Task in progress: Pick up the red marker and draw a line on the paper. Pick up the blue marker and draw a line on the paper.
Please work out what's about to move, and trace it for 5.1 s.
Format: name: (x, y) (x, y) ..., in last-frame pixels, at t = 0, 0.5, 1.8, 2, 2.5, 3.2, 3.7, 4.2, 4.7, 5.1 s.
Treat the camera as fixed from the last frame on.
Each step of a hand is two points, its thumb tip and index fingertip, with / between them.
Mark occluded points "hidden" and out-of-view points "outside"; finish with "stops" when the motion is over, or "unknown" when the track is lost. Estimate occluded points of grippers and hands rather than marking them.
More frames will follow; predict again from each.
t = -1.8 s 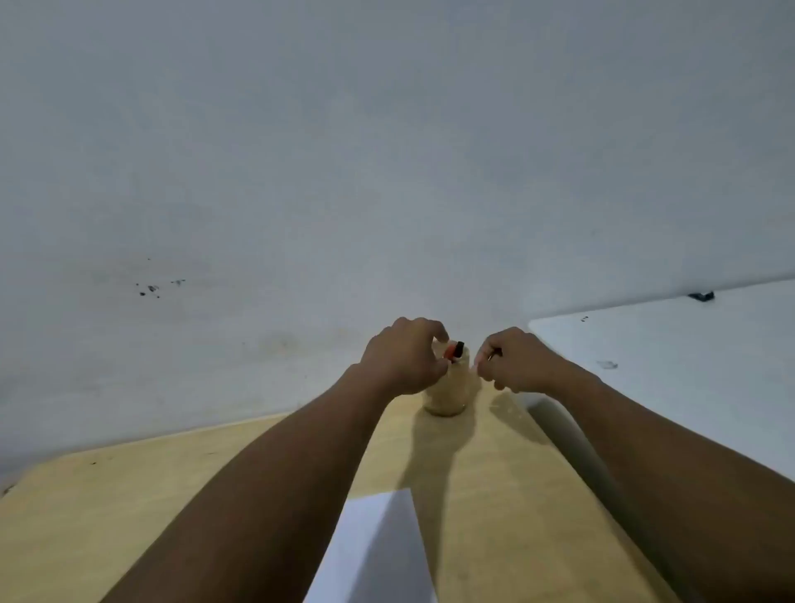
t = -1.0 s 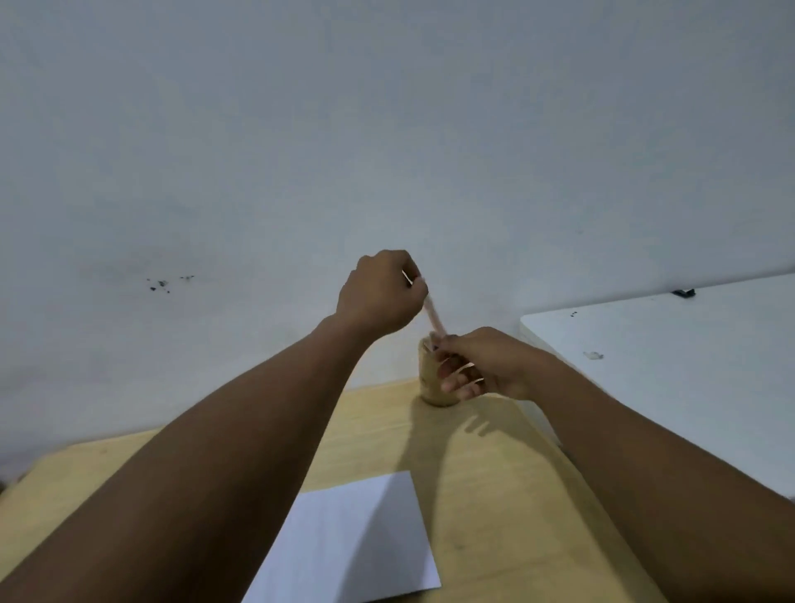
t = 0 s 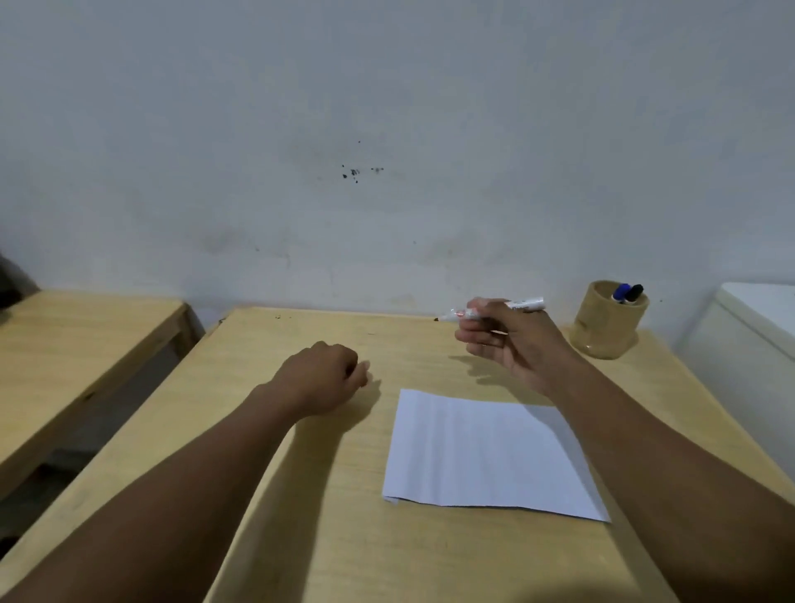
red marker: (494, 310) (462, 360) (485, 339) (508, 305) (576, 297) (587, 248) (602, 272) (616, 293) stops
blue marker: (619, 295) (619, 295) (619, 295) (619, 295) (619, 295) (619, 295) (619, 295) (637, 257) (500, 267) (477, 321)
red marker cap: (417, 337) (370, 387) (368, 377) (401, 358) (502, 300) hidden hidden (619, 290) stops
blue marker cap: (621, 291) (621, 291) (621, 291) (621, 291) (621, 291) (621, 291) (621, 291) (633, 217) (451, 254) (365, 372)
left hand: (365, 362)/(350, 385) (400, 387)/(365, 388) (375, 387)/(368, 388) (385, 339)/(383, 340) (496, 300)/(503, 307) (556, 229)/(549, 235) (618, 290)/(623, 272) (653, 219)/(629, 228) (453, 236)/(436, 269) (368, 361)/(354, 374)
right hand: (470, 306)/(469, 312) (423, 362)/(422, 368) (438, 338)/(442, 342) (469, 297)/(468, 298) (542, 288)/(539, 299) (670, 246)/(666, 272) (670, 276)/(668, 288) (646, 266)/(636, 298) (477, 240)/(469, 262) (436, 326)/(433, 333)

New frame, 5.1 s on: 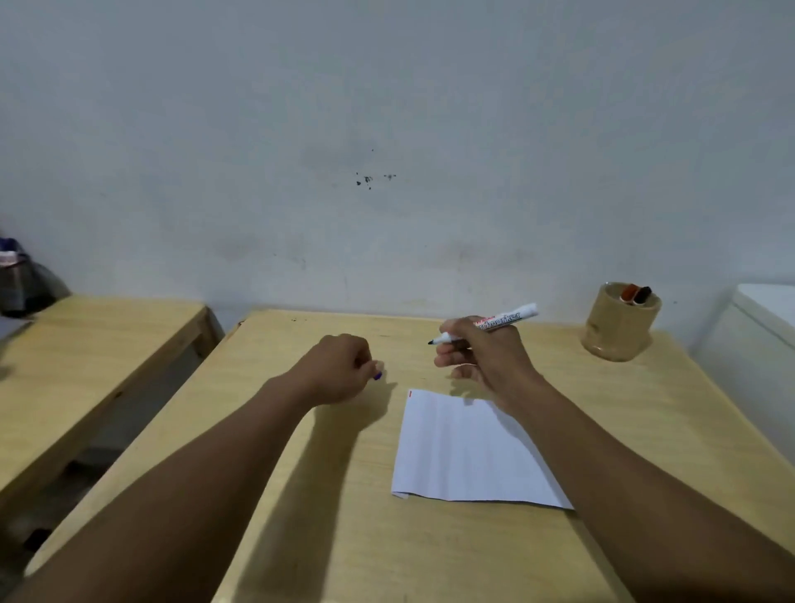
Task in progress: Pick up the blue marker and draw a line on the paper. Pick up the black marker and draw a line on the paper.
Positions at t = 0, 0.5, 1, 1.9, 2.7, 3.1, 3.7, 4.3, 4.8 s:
blue marker: (487, 324) (460, 370) (466, 366) (603, 282) (601, 267) (606, 274) (614, 285) stops
black marker: (641, 297) (641, 297) (641, 297) (641, 297) (641, 297) (641, 297) (660, 256) (514, 263) (485, 324)
blue marker cap: (378, 374) (381, 394) (383, 394) (535, 287) (576, 240) (591, 254) (613, 273) stops
black marker cap: (642, 295) (642, 295) (642, 295) (642, 295) (642, 295) (642, 295) (657, 221) (462, 261) (416, 333)
left hand: (380, 363)/(366, 375) (415, 410)/(389, 385) (415, 426)/(393, 381) (540, 282)/(539, 292) (599, 243)/(588, 244) (650, 290)/(641, 272) (660, 223)/(650, 229) (451, 246)/(443, 284) (379, 378)/(355, 389)
right hand: (446, 329)/(444, 336) (419, 382)/(426, 387) (421, 376)/(427, 385) (573, 274)/(572, 286) (714, 252)/(708, 277) (680, 284)/(678, 298) (652, 261)/(614, 311) (501, 249)/(489, 260) (452, 327)/(446, 329)

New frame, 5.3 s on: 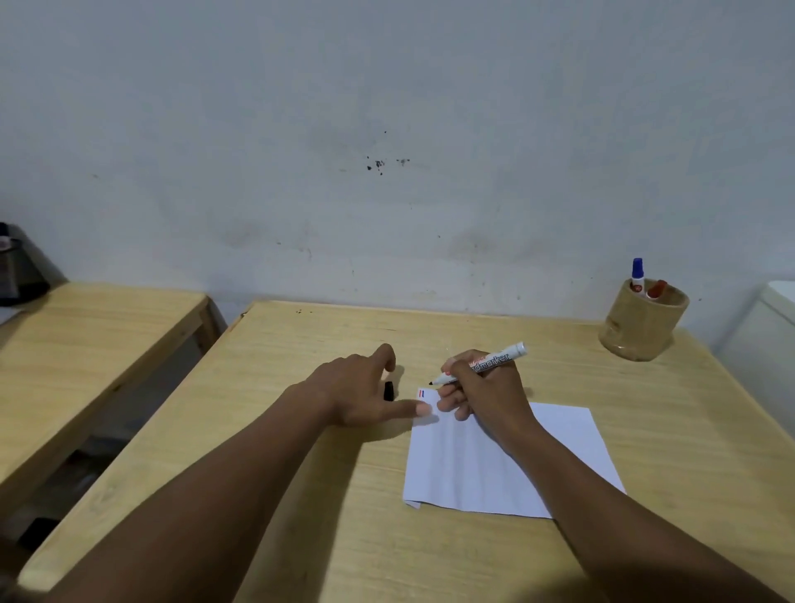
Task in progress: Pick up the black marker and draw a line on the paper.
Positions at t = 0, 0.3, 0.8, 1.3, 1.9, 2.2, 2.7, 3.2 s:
black marker: (481, 364) (477, 369) (478, 365) (569, 281) (700, 262) (704, 259) (682, 272) (672, 290)
black marker cap: (389, 390) (390, 390) (391, 389) (437, 316) (614, 259) (636, 254) (663, 246) (674, 286)
left hand: (427, 410)/(391, 373) (430, 431)/(395, 375) (433, 430)/(395, 375) (433, 315)/(434, 318) (603, 255)/(602, 260) (634, 247)/(623, 257) (666, 236)/(653, 239) (678, 268)/(666, 258)
right hand: (450, 367)/(446, 374) (437, 381)/(438, 384) (436, 378)/(440, 386) (531, 278)/(529, 280) (663, 252)/(652, 261) (668, 242)/(658, 257) (742, 267)/(736, 278) (705, 273)/(702, 281)

